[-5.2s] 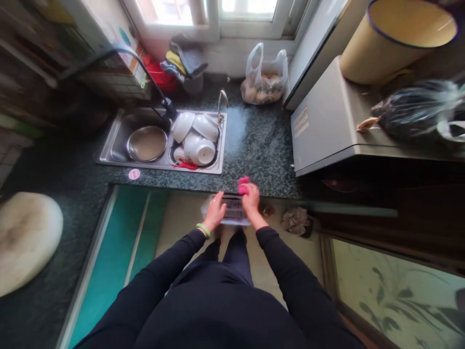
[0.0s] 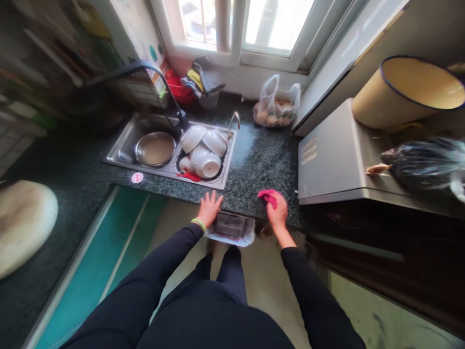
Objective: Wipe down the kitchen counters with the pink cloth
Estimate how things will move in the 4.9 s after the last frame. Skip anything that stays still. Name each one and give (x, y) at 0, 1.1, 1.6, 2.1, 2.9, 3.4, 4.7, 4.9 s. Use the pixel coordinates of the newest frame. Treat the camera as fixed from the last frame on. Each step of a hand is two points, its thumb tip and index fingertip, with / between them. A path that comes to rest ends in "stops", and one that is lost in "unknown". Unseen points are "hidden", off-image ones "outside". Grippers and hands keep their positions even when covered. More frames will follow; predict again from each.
pink cloth: (267, 199) (287, 178) (273, 138) (278, 139) (286, 140) (257, 134) (235, 192) (256, 197)
left hand: (217, 208)/(222, 197) (217, 203)/(228, 195) (216, 205)/(227, 197) (216, 203)/(228, 192) (215, 205)/(227, 196) (217, 205)/(227, 196) (220, 203)/(228, 189) (226, 207)/(236, 187)
right hand: (268, 206)/(265, 196) (277, 184)/(283, 177) (267, 148)/(266, 143) unknown

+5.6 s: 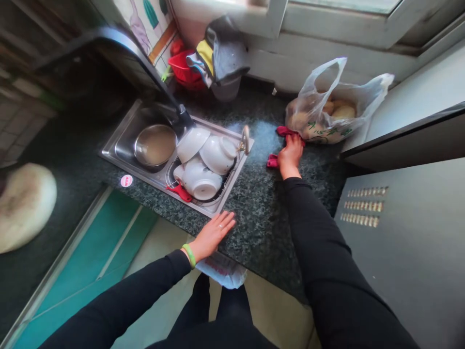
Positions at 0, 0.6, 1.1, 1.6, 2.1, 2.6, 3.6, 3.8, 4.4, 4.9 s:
pink cloth: (283, 142) (264, 223) (296, 152) (263, 248) (238, 211) (250, 212) (214, 254) (234, 251) (241, 179) (226, 231)
left hand: (214, 240)/(235, 221) (212, 245)/(234, 219) (213, 242)/(234, 219) (215, 244)/(234, 219) (215, 243)/(233, 218) (215, 243)/(234, 217) (211, 259)/(219, 245) (210, 257)/(215, 251) (193, 235)/(182, 207) (191, 236)/(182, 207)
right hand: (285, 147)/(285, 138) (269, 236)/(261, 222) (286, 167)/(286, 156) (263, 263)/(257, 247) (242, 229)/(236, 218) (242, 228)/(240, 215) (216, 267)/(207, 259) (234, 253)/(233, 239) (228, 192)/(234, 180) (230, 227)/(231, 223)

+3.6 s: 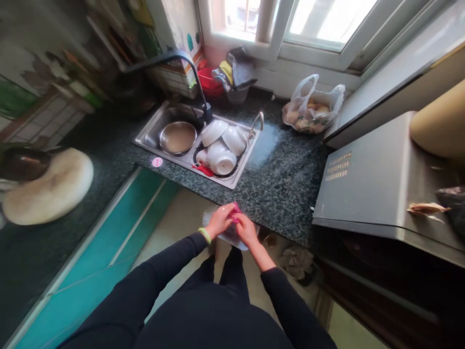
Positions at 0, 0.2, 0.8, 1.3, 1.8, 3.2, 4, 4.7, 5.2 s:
pink cloth: (235, 212) (252, 205) (254, 157) (244, 193) (248, 194) (259, 174) (261, 170) (270, 153) (273, 147)
left hand: (232, 216)/(238, 206) (233, 211)/(236, 208) (214, 203)/(205, 181) (213, 203)/(205, 180) (213, 203)/(205, 180) (204, 187)/(197, 172) (206, 177)/(201, 175) stops
right hand: (237, 221)/(229, 216) (253, 205)/(250, 198) (243, 168)/(247, 160) (248, 188)/(248, 188) (258, 185)/(261, 193) (242, 162)/(242, 165) (246, 158)/(246, 161) (258, 139)/(258, 140) (259, 134)/(258, 135)

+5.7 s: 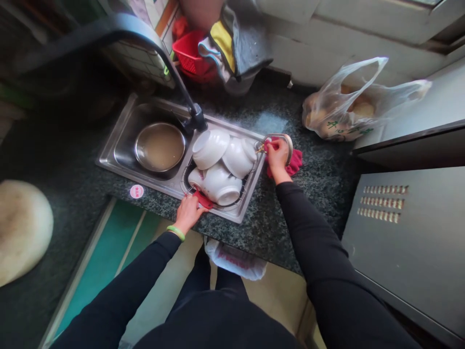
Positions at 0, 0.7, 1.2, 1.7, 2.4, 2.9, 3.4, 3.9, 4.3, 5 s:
pink cloth: (290, 160) (291, 154) (290, 158) (279, 184) (262, 225) (263, 217) (261, 230) (241, 243) stops

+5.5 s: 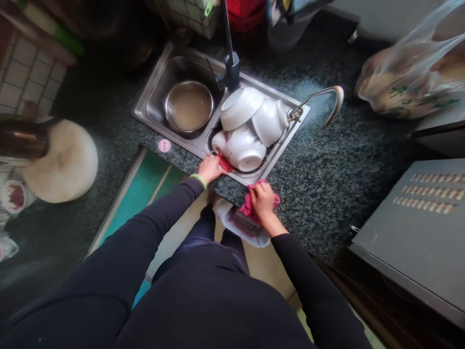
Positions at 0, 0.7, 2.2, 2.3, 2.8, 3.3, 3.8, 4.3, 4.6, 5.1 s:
pink cloth: (254, 203) (250, 194) (248, 202) (248, 203) (248, 202) (250, 201) (260, 187) (248, 199) (240, 190) (240, 187)
left hand: (227, 172)/(220, 165) (227, 172)/(220, 163) (227, 172)/(219, 163) (227, 172)/(219, 163) (226, 171)/(220, 163) (226, 171)/(220, 161) (226, 172)/(220, 162) (220, 170)/(220, 165) (218, 171)/(223, 161) (214, 170)/(218, 160)
right hand: (249, 185)/(248, 189) (233, 178)/(233, 181) (249, 188)/(249, 191) (254, 190)/(254, 195) (251, 187)/(250, 190) (257, 183)/(256, 185) (274, 161)/(272, 163) (246, 194)/(245, 187) (232, 181)/(228, 176) (227, 178)/(225, 175)

